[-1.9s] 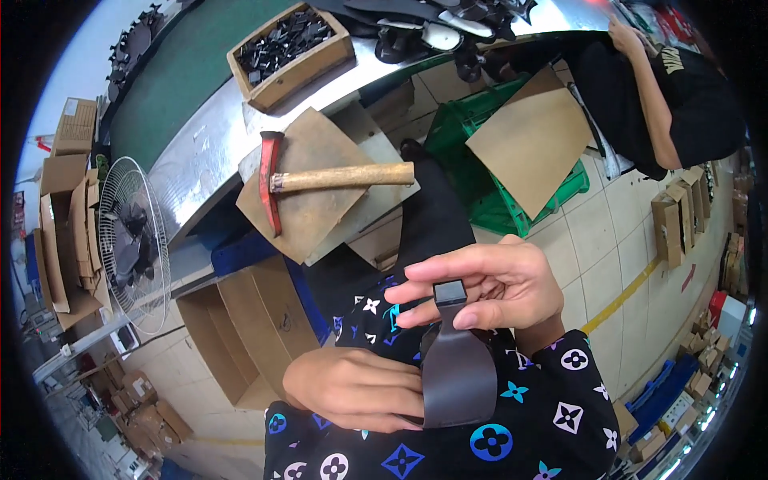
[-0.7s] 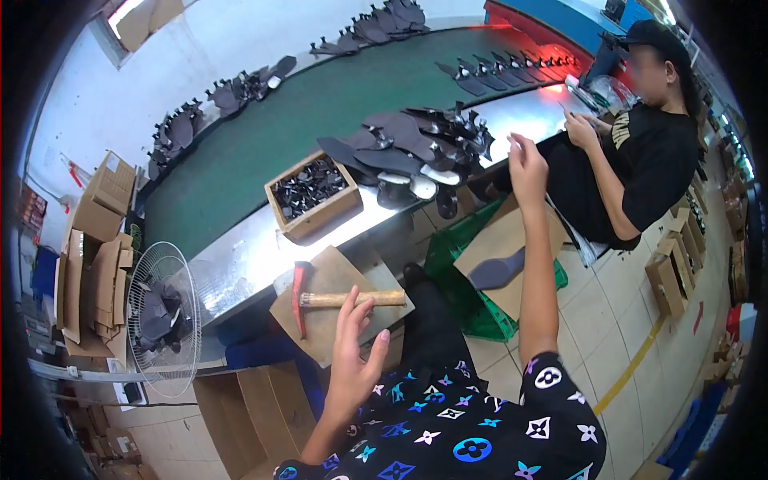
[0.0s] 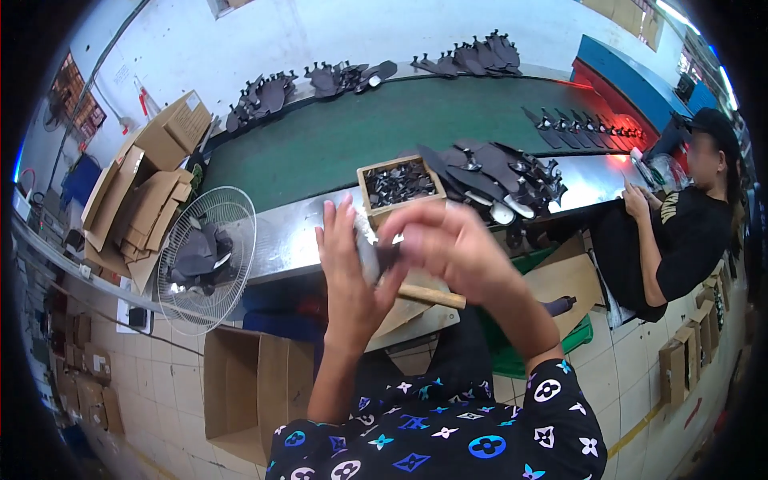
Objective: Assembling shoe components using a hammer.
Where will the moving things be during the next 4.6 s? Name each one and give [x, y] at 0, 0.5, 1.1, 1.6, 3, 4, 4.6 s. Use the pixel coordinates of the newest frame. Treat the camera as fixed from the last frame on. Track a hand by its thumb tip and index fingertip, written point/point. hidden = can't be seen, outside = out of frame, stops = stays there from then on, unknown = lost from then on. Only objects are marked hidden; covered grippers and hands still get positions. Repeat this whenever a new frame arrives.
red-headed hammer with wooden handle: [414, 293] [398, 285] [418, 276] [528, 321] [485, 252] [399, 218] [382, 240]
black heeled shoe sole: [374, 250] [413, 362] [375, 316] [394, 270] [394, 270] [420, 300] [405, 312]
small black heel tip with pin: hidden hidden hidden hidden [436, 294] [386, 252] hidden
left hand: [396, 263]/[356, 219] [405, 377]/[399, 367] [371, 309]/[381, 300] [392, 223]/[383, 202] [428, 298]/[425, 278] [391, 261]/[383, 247] [389, 262]/[382, 250]
right hand: [424, 226]/[399, 224] [425, 317]/[429, 258] [447, 269]/[460, 271] [502, 337]/[498, 348] [440, 298]/[439, 283] [392, 245]/[393, 241] [391, 254]/[390, 244]

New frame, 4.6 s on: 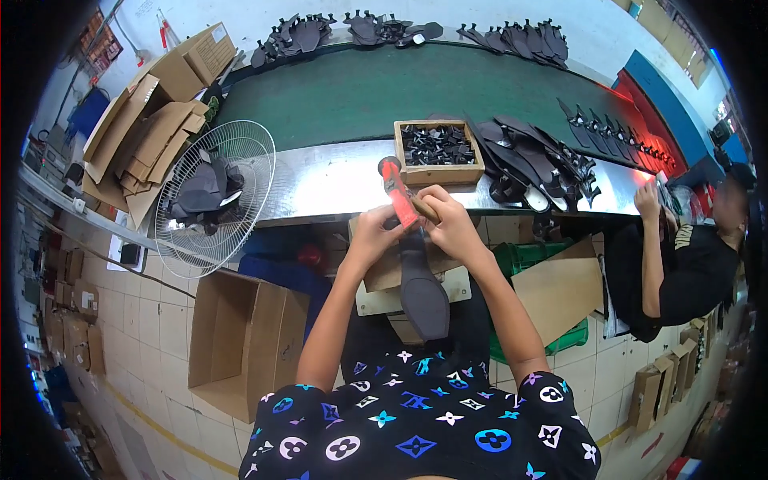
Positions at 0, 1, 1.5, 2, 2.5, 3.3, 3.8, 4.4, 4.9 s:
red-headed hammer with wooden handle: [410, 202] [438, 233] [437, 231] [463, 232] [411, 254] stops
black heeled shoe sole: [419, 281] [421, 281] [420, 278] [422, 289] [420, 380] [409, 430] [425, 386] [447, 362] [458, 372]
small black heel tip with pin: hidden hidden hidden [418, 236] [440, 330] [465, 408] [444, 338] [444, 321] [466, 335]
left hand: [412, 225]/[405, 211] [411, 226]/[412, 210] [414, 242]/[385, 185] [415, 249]/[412, 237] [438, 353]/[448, 360] [443, 428]/[452, 419] [441, 368]/[443, 359] [441, 336]/[441, 341] [466, 351]/[472, 357]
right hand: [416, 218]/[418, 207] [437, 260]/[443, 231] [445, 250]/[449, 226] [460, 255]/[465, 230] [443, 313]/[430, 292] [460, 424]/[454, 385] [449, 358]/[419, 316] [445, 322]/[425, 308] [481, 339]/[445, 318]

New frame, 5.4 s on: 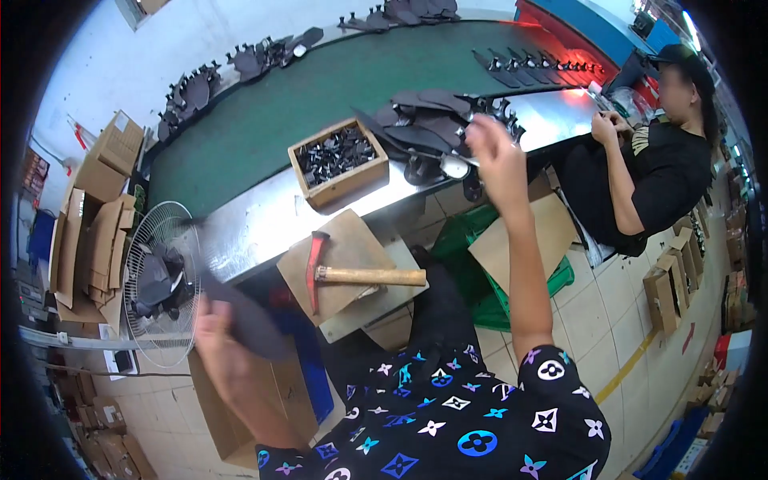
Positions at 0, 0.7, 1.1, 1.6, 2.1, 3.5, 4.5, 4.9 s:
red-headed hammer with wooden handle: [344, 275] [344, 275] [344, 275] [344, 275] [481, 299] [402, 236] [310, 241] [328, 217]
black heeled shoe sole: [234, 306] [149, 293] hidden hidden hidden hidden hidden hidden
black heeled shoe sole: hidden [203, 236] [151, 311] stops
black heeled shoe sole: hidden [443, 94] [432, 97] [233, 228] [337, 279] [337, 279] [362, 300] [359, 295]
small black heel tip with pin: hidden hidden hidden hidden hidden [353, 263] [338, 242] [334, 237]
left hand: [226, 310]/[211, 290] [193, 228]/[192, 205] [196, 271]/[168, 245] [244, 250]/[238, 246] [311, 257]/[303, 252] [347, 274]/[365, 274] [339, 245]/[327, 234] [339, 244]/[333, 232]
right hand: [466, 140]/[470, 123] [296, 205]/[275, 172] [458, 117]/[457, 111] [345, 284]/[348, 228] [464, 311]/[476, 320] [359, 270]/[356, 254] [343, 239]/[330, 232] [345, 247]/[340, 232]

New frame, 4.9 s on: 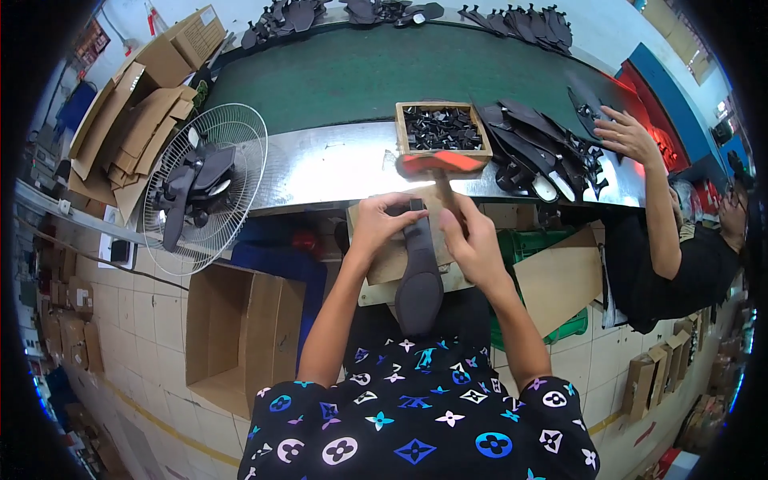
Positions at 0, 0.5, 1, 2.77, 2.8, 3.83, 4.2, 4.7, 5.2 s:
red-headed hammer with wooden handle: [444, 185] [503, 204] [447, 216] [434, 245] [434, 245] [434, 245] [444, 255] [511, 323] [532, 273]
black heeled shoe sole: [419, 271] [418, 272] [422, 274] [439, 368] [440, 365] [247, 189] [208, 144] stops
black heeled shoe sole: hidden hidden hidden hidden hidden [395, 186] [373, 239] [419, 243] [419, 243]
left hand: [419, 214]/[416, 200] [420, 228]/[394, 172] [420, 231]/[410, 190] [457, 329]/[469, 313] [458, 329]/[470, 313] [428, 213]/[409, 162] [349, 202]/[346, 186] [409, 140]/[411, 133] [456, 144]/[447, 142]
right hand: [441, 220]/[439, 203] [487, 261]/[496, 216] [467, 253]/[470, 221] [455, 327]/[433, 313] [454, 324]/[434, 312] [454, 205]/[428, 182] [455, 273]/[468, 249] [493, 334]/[489, 341] [508, 273]/[505, 262]

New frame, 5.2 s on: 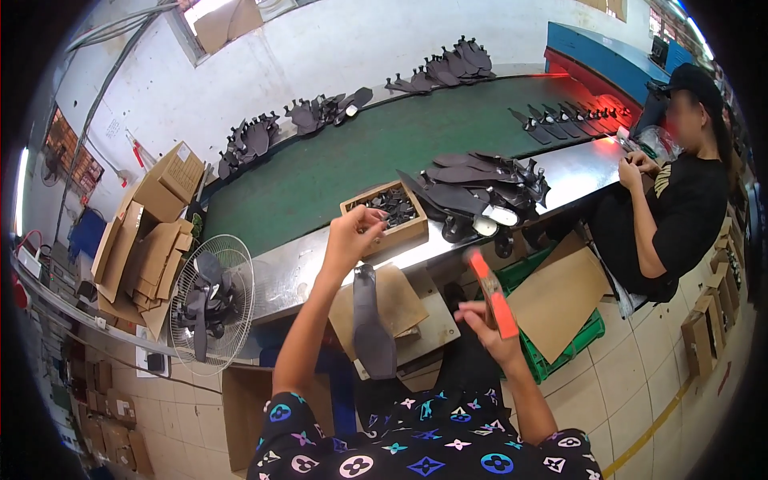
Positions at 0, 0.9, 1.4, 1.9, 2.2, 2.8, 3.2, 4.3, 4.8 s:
red-headed hammer with wooden handle: [493, 306] [430, 269] [395, 241] [368, 278] [369, 270] [367, 285] [398, 285] [415, 284] [398, 309]
black heeled shoe sole: [371, 324] [371, 324] [383, 328] [400, 341] [400, 340] [400, 341] [399, 339] [402, 340] [398, 401]
small black heel tip with pin: [384, 220] [390, 318] [372, 270] hidden hidden hidden [375, 288] [376, 292] [397, 354]
left hand: [383, 224]/[376, 225] [387, 324]/[380, 311] [374, 279]/[368, 269] [377, 294]/[368, 284] [377, 294]/[369, 284] [376, 295]/[369, 285] [376, 297]/[375, 285] [380, 307]/[375, 296] [396, 370]/[403, 380]
right hand: [466, 315]/[463, 306] [395, 314]/[395, 312] [382, 273]/[382, 266] [382, 287]/[373, 277] [382, 283]/[374, 273] [388, 292]/[373, 280] [394, 312]/[392, 293] [407, 308]/[406, 297] [392, 332]/[382, 317]

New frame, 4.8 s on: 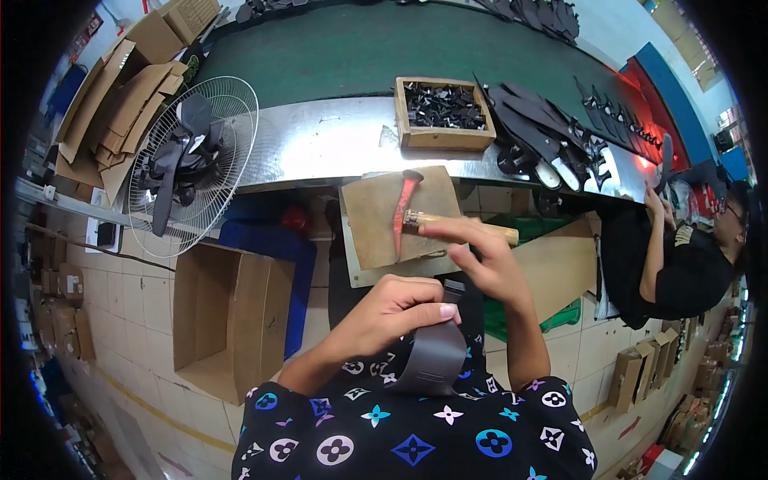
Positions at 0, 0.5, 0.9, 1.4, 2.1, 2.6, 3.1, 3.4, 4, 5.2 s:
red-headed hammer with wooden handle: [426, 223] [426, 223] [426, 223] [426, 223] [426, 223] [426, 223] [426, 223] [442, 230] [526, 305] [552, 235]
black heeled shoe sole: [434, 344] [458, 363] [467, 364] [454, 337] [450, 326] [239, 162] [203, 209] stops
black heeled shoe sole: hidden hidden hidden hidden hidden hidden [332, 211] [371, 216] [408, 235] [408, 235]
small black heel tip with pin: [454, 287] [478, 319] [477, 321] hidden hidden hidden hidden hidden hidden hidden
left hand: [452, 309]/[446, 320] [470, 334]/[475, 350] [469, 341]/[470, 340] [452, 294]/[463, 304] [442, 280]/[464, 277] [226, 182]/[208, 170] [357, 187]/[339, 174] [361, 198]/[348, 177] [416, 95]/[417, 88] [483, 249]/[490, 221]
right hand: [453, 257]/[436, 231] [502, 308]/[461, 317] [479, 331]/[452, 305] [457, 290]/[434, 278] [469, 270]/[449, 255] [560, 153]/[571, 151] [438, 262]/[409, 212] [453, 249]/[472, 224] [515, 297]/[507, 314] [497, 248]/[498, 226]

